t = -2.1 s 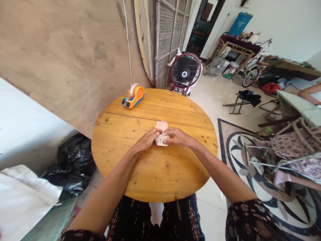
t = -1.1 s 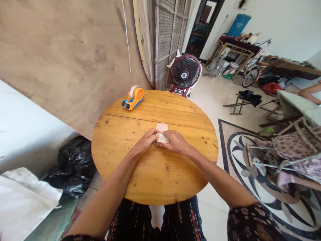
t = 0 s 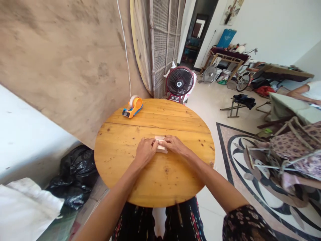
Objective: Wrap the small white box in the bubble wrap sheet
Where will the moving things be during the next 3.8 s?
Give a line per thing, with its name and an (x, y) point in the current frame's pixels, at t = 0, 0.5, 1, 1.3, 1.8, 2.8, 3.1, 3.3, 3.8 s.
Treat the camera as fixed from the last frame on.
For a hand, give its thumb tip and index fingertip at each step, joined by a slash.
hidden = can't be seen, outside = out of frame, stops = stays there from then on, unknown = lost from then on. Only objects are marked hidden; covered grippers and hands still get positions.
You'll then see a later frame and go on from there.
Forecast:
small white box: (161, 145) (159, 154) (159, 155) (159, 156) (159, 156) (159, 154) (156, 152) (158, 153) (158, 152)
clear bubble wrap sheet: (161, 145) (159, 154) (159, 154) (159, 154) (158, 155) (160, 155) (155, 152) (159, 154) (158, 153)
left hand: (156, 141)/(157, 146) (157, 155)/(155, 150) (156, 155)/(155, 150) (156, 155)/(155, 149) (157, 157)/(156, 149) (157, 155)/(155, 148) stops
right hand: (159, 141)/(165, 148) (160, 152)/(160, 149) (159, 147)/(157, 141) (158, 140)/(158, 142) (159, 143)/(159, 145) (160, 148)/(160, 151) (164, 154)/(159, 155) (183, 130)/(175, 130) (164, 156)/(157, 143)

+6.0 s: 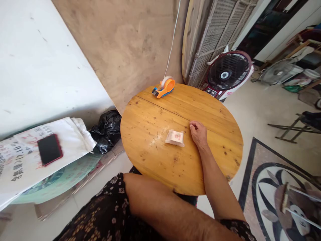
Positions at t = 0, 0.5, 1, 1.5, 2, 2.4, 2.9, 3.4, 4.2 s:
right hand: (192, 125)/(189, 125) (192, 126)/(189, 124) (192, 126)/(188, 125) (181, 145)/(181, 126) (181, 141)/(182, 124) (181, 143)/(183, 124) (182, 139)/(182, 122) (182, 140)/(183, 121) (182, 141)/(182, 124)

